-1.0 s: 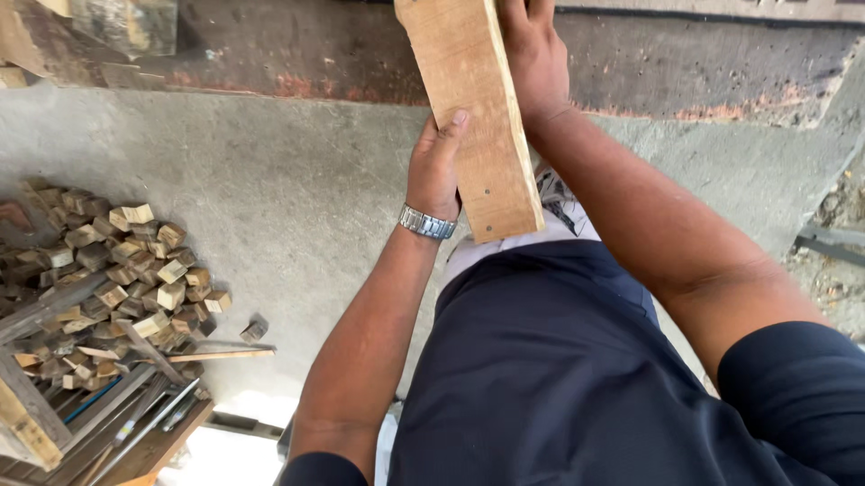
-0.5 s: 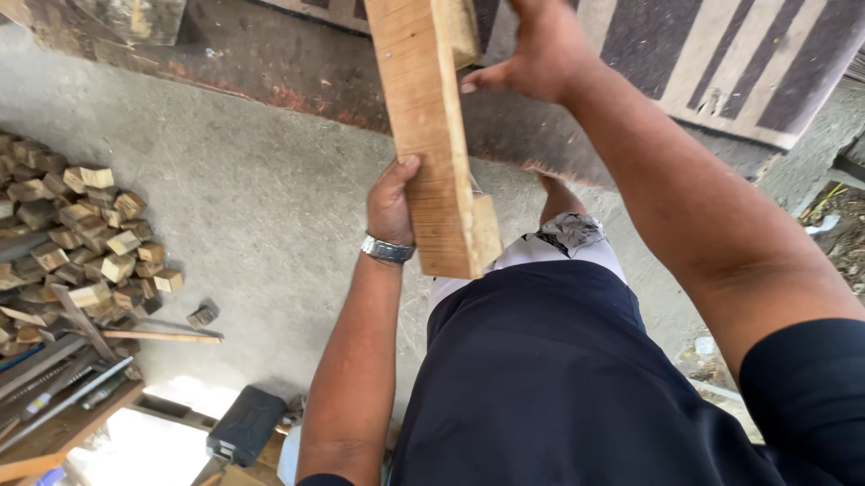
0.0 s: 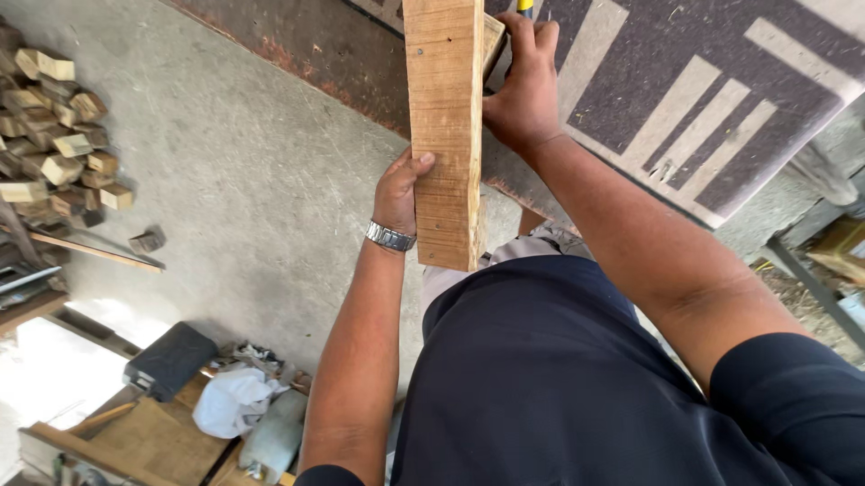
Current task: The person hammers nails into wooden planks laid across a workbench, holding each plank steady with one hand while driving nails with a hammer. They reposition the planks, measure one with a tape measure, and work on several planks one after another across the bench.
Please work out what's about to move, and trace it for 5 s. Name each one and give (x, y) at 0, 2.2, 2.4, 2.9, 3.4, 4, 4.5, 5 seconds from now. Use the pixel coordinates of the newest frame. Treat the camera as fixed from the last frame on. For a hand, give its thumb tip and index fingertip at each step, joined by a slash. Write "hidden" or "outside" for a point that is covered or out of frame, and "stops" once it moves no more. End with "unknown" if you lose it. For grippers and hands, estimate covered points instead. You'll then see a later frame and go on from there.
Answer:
wooden plank with end blocks: (445, 68) outside (458, 10) (479, 25) (469, 20) (465, 34) (453, 47) (412, 43)
square wooden block: (492, 47) hidden (503, 21) (519, 29) (511, 40) (504, 63) (498, 55) (490, 63)
yellow and black claw hammer: (524, 7) (571, 67) (627, 29) outside outside (573, 77) (607, 57) (552, 137)
left hand: (427, 157)/(444, 139) (450, 127)/(477, 131) (449, 129)/(472, 138) (458, 137)/(485, 147) (450, 141)/(485, 148) (437, 141)/(468, 150) (426, 144)/(454, 167) (399, 145)/(431, 140)
right hand: (449, 91)/(500, 16) (642, 97)/(637, 112) (640, 101)/(656, 103) (654, 98)/(666, 98) (628, 103)/(653, 94) (598, 119)/(617, 110) (607, 143)/(619, 142) (592, 177)/(604, 165)

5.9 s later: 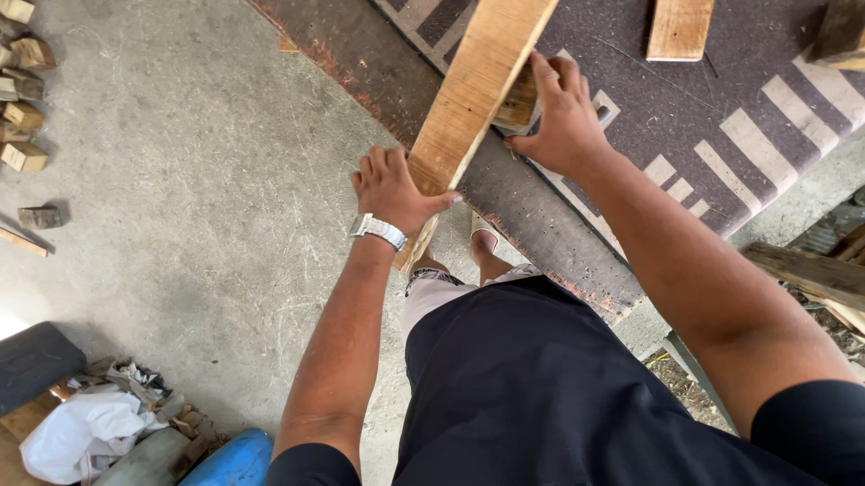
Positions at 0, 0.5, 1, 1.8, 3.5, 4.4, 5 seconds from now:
wooden plank with end blocks: (484, 68) (477, 80) (493, 79) (519, 93) (523, 89) (524, 85) (521, 100)
square wooden block: (519, 100) (522, 95) (558, 96) stops
yellow and black claw hammer: (610, 169) (614, 171) (604, 174) (655, 138) hidden (666, 60) (669, 120)
left hand: (456, 202)/(401, 155) (414, 155)/(408, 133) (431, 138)/(435, 132) (513, 158)/(494, 136) (550, 148)/(528, 135) (547, 144)/(523, 140) (538, 150)/(522, 142)
right hand: (518, 144)/(544, 58) (511, 146)/(553, 67) (605, 208)/(625, 183) (666, 177)/(640, 147) unknown

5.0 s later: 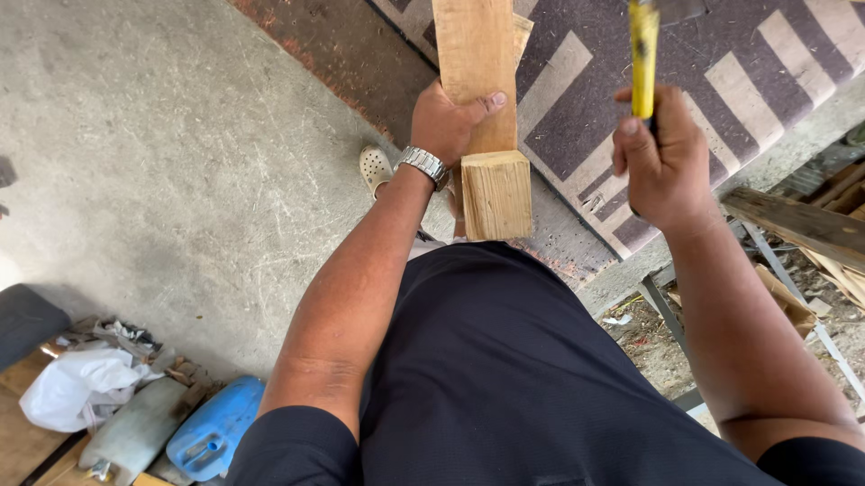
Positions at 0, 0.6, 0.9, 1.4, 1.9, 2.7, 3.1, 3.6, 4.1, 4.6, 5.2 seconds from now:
wooden plank with end blocks: (476, 34) (471, 39) (470, 25) (473, 26) outside (494, 72) (528, 94) (511, 72) (533, 90) (521, 77) (506, 74)
square wooden block: (520, 38) (520, 38) (520, 38) (520, 38) (520, 38) (520, 38) (520, 38) (520, 38) hidden hidden (489, 126)
yellow and black claw hammer: (645, 61) (580, 57) (641, 57) (580, 25) (623, 125) (653, 67) (480, 24) (517, 194) (540, 301) (570, 235) (570, 235)
left hand: (497, 98)/(480, 87) (499, 96)/(482, 85) (497, 98)/(478, 91) (496, 102)/(488, 102) (389, 54)/(379, 43) (400, 49)/outside (411, 93)/(431, 5) (414, 99)/outside (455, 108)/(496, 17) (440, 99)/(482, 9) (446, 100)/(469, 5)
right hand: (628, 114)/(621, 104) (581, 80)/(593, 83) (593, 80)/(602, 81) (590, 70)/(611, 78) (647, 155)/(620, 131) (611, 19)/(603, 39) outside unknown

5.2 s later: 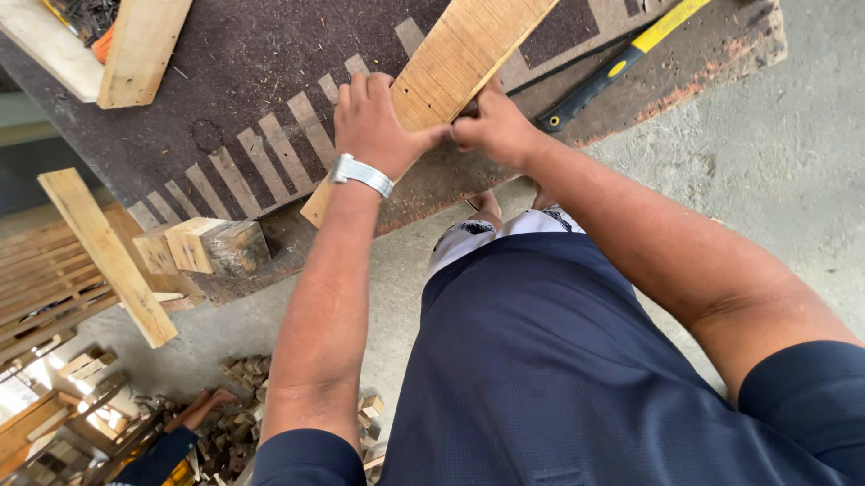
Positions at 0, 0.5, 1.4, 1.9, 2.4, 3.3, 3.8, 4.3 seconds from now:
wooden plank with end blocks: (446, 70) (390, 126) (382, 182) (413, 189) (327, 175) (420, 178) (428, 194) (452, 222)
square wooden block: (473, 105) (469, 122) (403, 111) (415, 115) hidden hidden hidden (439, 179)
left hand: (444, 132)/(388, 88) (413, 126)/(395, 95) (423, 137)/(421, 99) (455, 182)/(433, 128) (377, 244)/(348, 205) (436, 204)/(407, 135) (432, 201)/(403, 141) (425, 193)/(399, 131)
right hand: (451, 129)/(463, 74) (459, 96)/(463, 61) (421, 90)/(464, 64) (443, 110)/(479, 42) (435, 170)/(385, 109) unknown

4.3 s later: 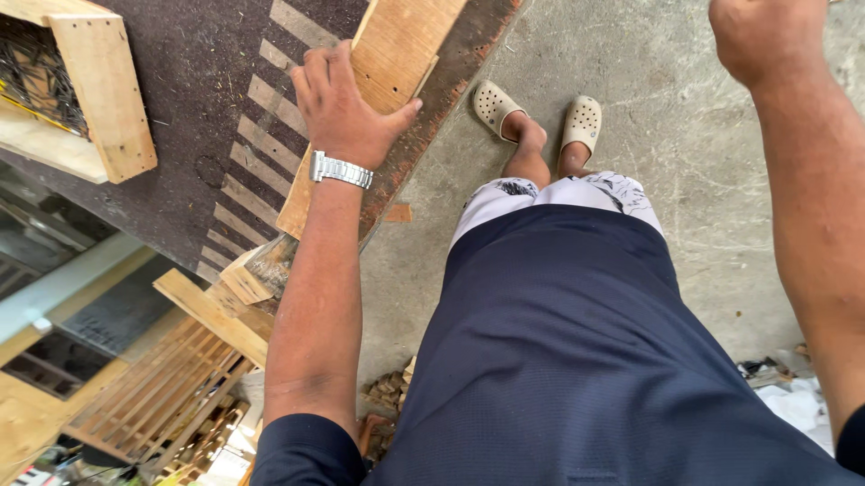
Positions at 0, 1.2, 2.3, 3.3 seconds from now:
wooden plank with end blocks: (395, 54) (422, 133) (346, 269) (346, 269)
yellow and black claw hammer: hidden (705, 151) (669, 216) (622, 188)
left hand: (415, 106)/(344, 41) (393, 98)/(331, 49) (424, 270)/(423, 262) unknown
right hand: (741, 8)/(741, 6) (701, 193)/(711, 152) (672, 216)/(686, 198) (671, 201)/(676, 157)

